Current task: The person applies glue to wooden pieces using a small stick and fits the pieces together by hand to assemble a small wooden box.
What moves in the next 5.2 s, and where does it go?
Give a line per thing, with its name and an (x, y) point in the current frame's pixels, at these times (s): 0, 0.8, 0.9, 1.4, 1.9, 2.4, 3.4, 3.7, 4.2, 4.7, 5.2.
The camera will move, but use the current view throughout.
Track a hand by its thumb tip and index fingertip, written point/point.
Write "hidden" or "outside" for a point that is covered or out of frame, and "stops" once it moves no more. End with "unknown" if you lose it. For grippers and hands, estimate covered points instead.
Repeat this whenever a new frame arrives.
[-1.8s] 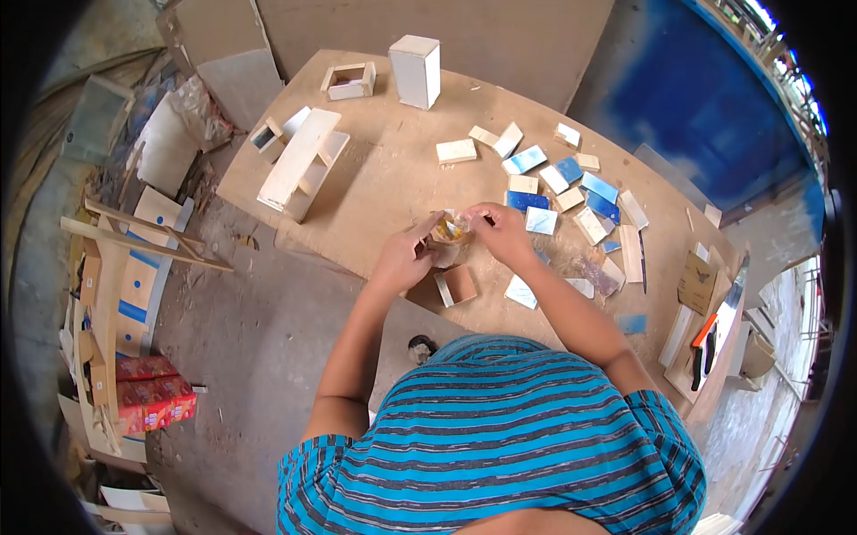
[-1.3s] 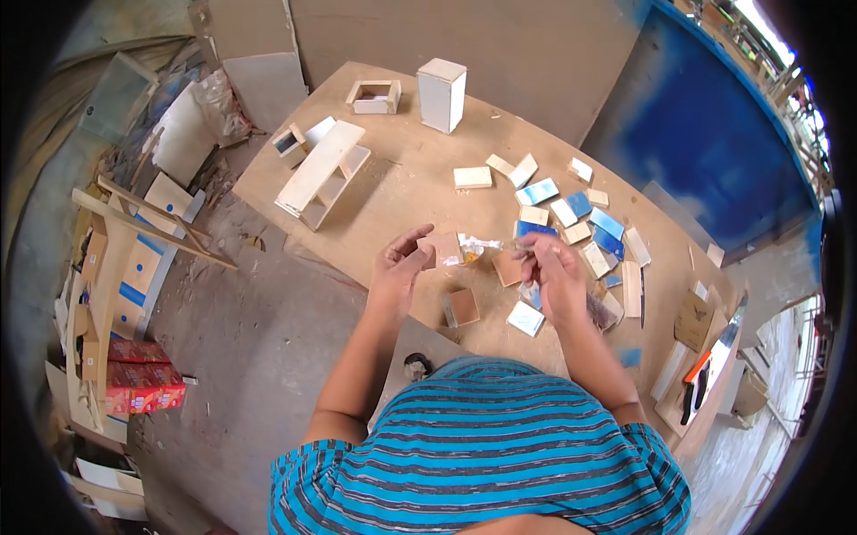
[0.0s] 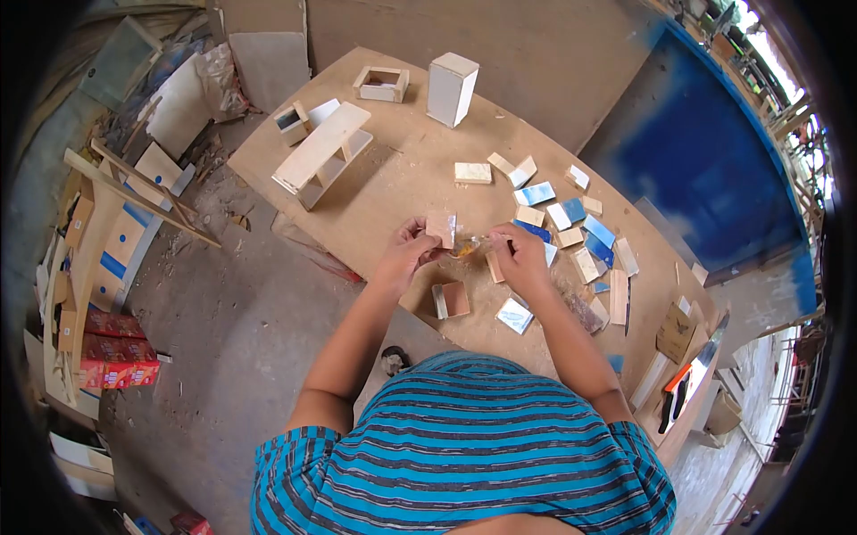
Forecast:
small square plywood piece: (439, 229) (433, 229) (428, 226) (437, 221) (439, 218) (437, 222) (422, 225) (426, 233) (450, 263) (445, 278) (447, 283)
thin glue stick: (475, 239) (484, 229) (487, 227) (488, 228) (491, 242) (494, 241) (483, 236) (475, 240) stops
left hand: (437, 235)/(436, 223) (430, 237)/(430, 226) (425, 235)/(424, 224) (430, 230)/(433, 221) (431, 230)/(432, 221) (436, 234)/(428, 216) (416, 233)/(415, 215) (420, 242)/(412, 212) (434, 291)/(408, 243) (451, 329)/(428, 302) (450, 323)/(431, 300)
right hand: (493, 237)/(493, 235) (503, 222)/(495, 224) (521, 222)/(511, 223) (528, 231)/(514, 227) (524, 260)/(515, 248) (541, 244)/(525, 242) (498, 232)/(497, 230) (481, 230)/(486, 214) (465, 272)/(458, 254) (462, 280)/(455, 273) (459, 286)/(451, 280)

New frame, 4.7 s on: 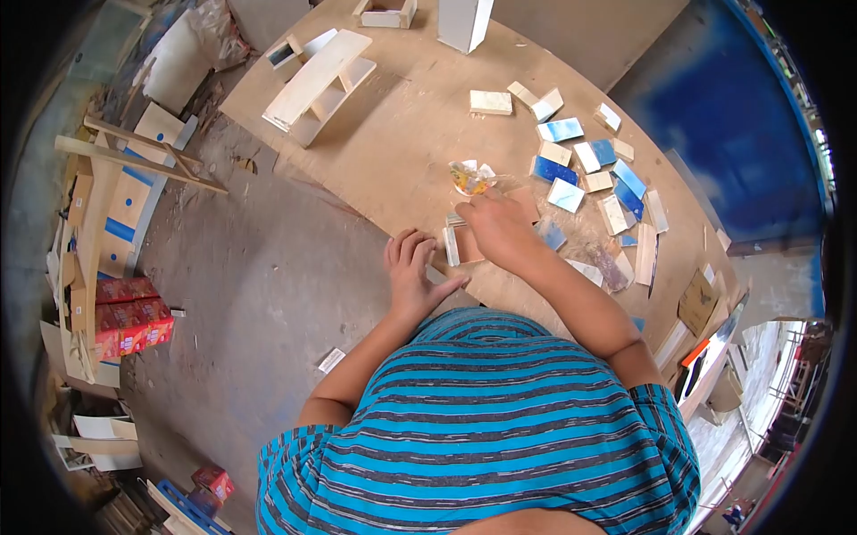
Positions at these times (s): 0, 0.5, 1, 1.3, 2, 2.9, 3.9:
left hand: (463, 277)/(437, 246) (462, 270)/(441, 243) (442, 257)/(435, 228) (443, 258)/(438, 230) (440, 257)/(437, 231) (441, 261)/(434, 233) (440, 279)/(428, 221)
right hand: (477, 222)/(468, 213) (473, 229)/(464, 222) (482, 225)/(469, 211) (482, 226)/(473, 213) (484, 225)/(474, 215) (469, 260)/(473, 204) (462, 266)/(440, 203)

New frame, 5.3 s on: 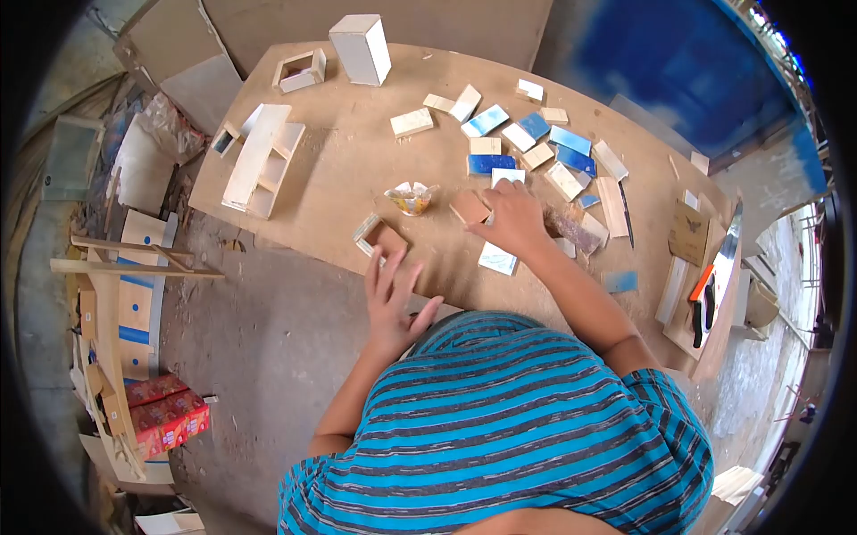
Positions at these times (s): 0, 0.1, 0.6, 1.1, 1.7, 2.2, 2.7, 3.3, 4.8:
plywood piece with blue-streaked white face: (498, 258) (498, 258) (494, 249) (483, 260) (484, 278) (484, 281) (471, 267) (409, 259) (394, 253)
left hand: (435, 299)/(417, 263) (444, 297)/(437, 269) (456, 288)/(450, 265) (476, 286)/(461, 236) (473, 293)/(453, 240) (472, 287)/(470, 254) (463, 271)/(469, 255) (393, 296)/(371, 279) (394, 272)/(344, 230)
right hand: (473, 227)/(488, 202) (471, 224)/(486, 199) (497, 271)/(499, 243) (494, 271)/(483, 241) (493, 259)/(489, 255) (490, 268)/(481, 265) (483, 272)/(471, 248) (418, 266)/(413, 248) (414, 253)/(397, 228)

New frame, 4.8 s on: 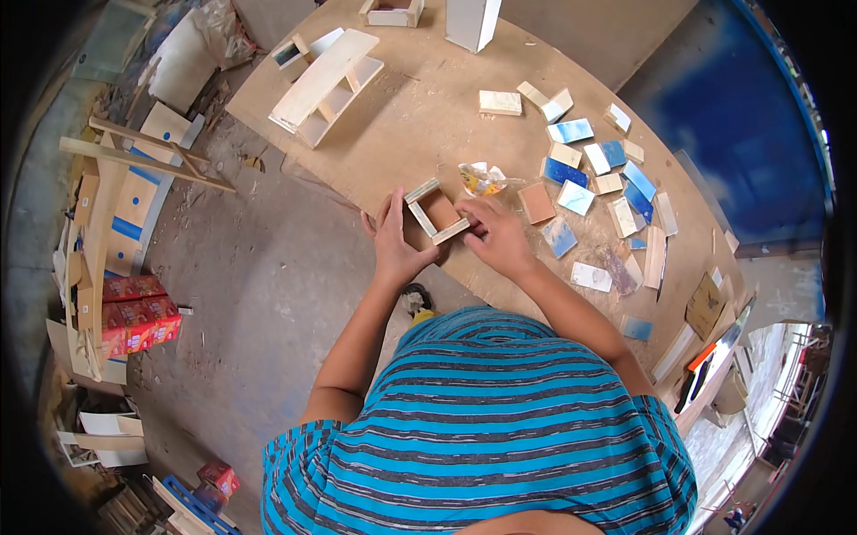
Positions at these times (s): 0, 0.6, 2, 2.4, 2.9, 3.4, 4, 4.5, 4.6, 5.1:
small square plywood piece: (422, 190) (422, 190) (422, 190) (456, 250) (451, 241) stops
small partly built wooden box: (434, 211) (434, 211) (434, 211) (471, 254) (467, 245) stops
plywood piece with blue-streaked white face: (451, 231) (451, 230) (550, 250) (557, 257) stops
plywood piece with brown and white faces: (537, 203) (537, 203) (537, 203) (537, 203) (537, 203) (537, 203) (537, 203) (538, 206) (535, 219) (475, 231)
left hand: (438, 248)/(400, 188) (437, 249)/(402, 190) (446, 252)/(403, 191) (470, 273)/(442, 219) (455, 267)/(445, 234) (453, 253)/(446, 252) (459, 247)/(446, 256) (444, 259)/(436, 262) (438, 259)/(430, 258) (457, 265)/(445, 211)
right hand: (468, 236)/(460, 206) (470, 234)/(462, 213) (538, 254)/(539, 222) (500, 272)/(490, 245) (489, 261)/(484, 240) (485, 264)/(480, 238) (517, 233)/(530, 202) (535, 220)/(542, 198) (545, 218)/(536, 207) (478, 224)/(473, 218)

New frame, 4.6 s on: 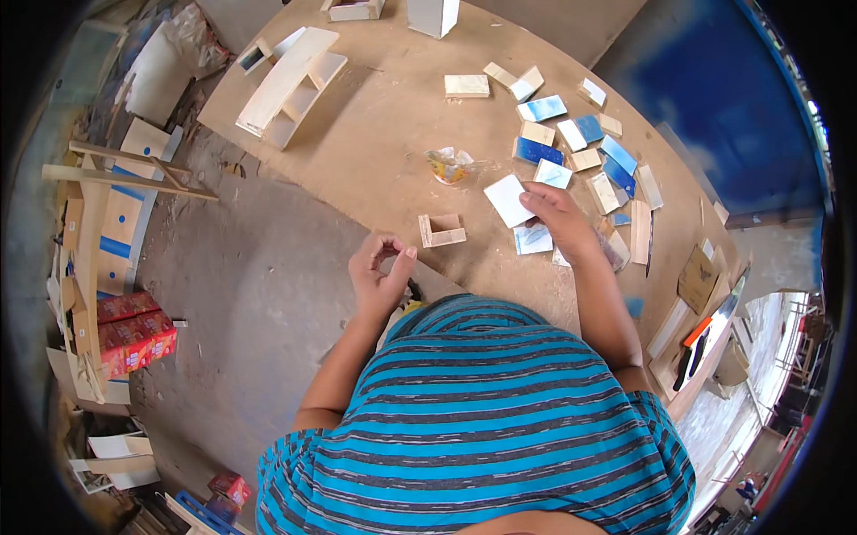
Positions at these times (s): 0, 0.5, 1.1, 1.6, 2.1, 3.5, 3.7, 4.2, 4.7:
small square plywood piece: (426, 230) (426, 230) (426, 230) (426, 230) (431, 252) (437, 203) stops
small partly built wooden box: (443, 230) (443, 230) (443, 230) (443, 230) (447, 257) (446, 225) stops
plywood piece with blue-streaked white face: (533, 238) (533, 238) (533, 238) (533, 238) (533, 238) (533, 238) (533, 238) (478, 254) (481, 258)
plywood piece with brown and white faces: (509, 201) (445, 219) (452, 221) (535, 197) stops
left hand: (409, 249)/(401, 249) (428, 255)/(410, 200) (434, 258)/(412, 201) (438, 260)/(418, 200) (437, 276)/(414, 214) (443, 254)/(407, 197) (444, 254)/(410, 196) (442, 264)/(411, 197) (442, 262)/(411, 197)
right hand: (517, 199)/(508, 188) (446, 210)/(442, 204) (461, 248)/(452, 200) (522, 214)/(525, 174) (475, 281)/(467, 259) (630, 302)/(633, 259) (548, 259)/(546, 225) (494, 267)/(490, 243) (496, 265)/(488, 247)

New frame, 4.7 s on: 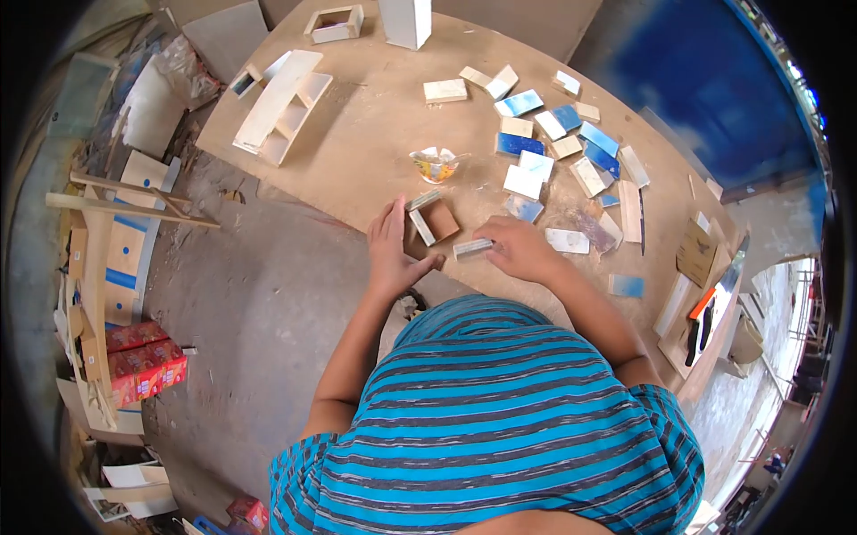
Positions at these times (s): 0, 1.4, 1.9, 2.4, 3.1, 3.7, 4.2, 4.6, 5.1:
plywood piece with blue-streaked white face: (473, 249) (519, 247) stops
plywood piece with pale blue-white face: (536, 165) (536, 165) (537, 168) (508, 189) (417, 217) (375, 189) (394, 185) stops
left hand: (436, 257)/(400, 197) (434, 249)/(400, 197) (435, 247)/(399, 198) (424, 247)/(392, 201) (403, 220)/(407, 198) (358, 170)/(397, 151) (387, 165)/(418, 153) (393, 167)/(420, 152) (408, 199)/(400, 135)
right hand: (488, 254)/(479, 237) (554, 182)/(561, 157) (549, 181)/(553, 166) (523, 192)/(518, 182) (478, 187)/(481, 158) (450, 164)/(444, 160) (462, 147)/(456, 149) (464, 145)/(455, 151) (527, 140)/(501, 143)

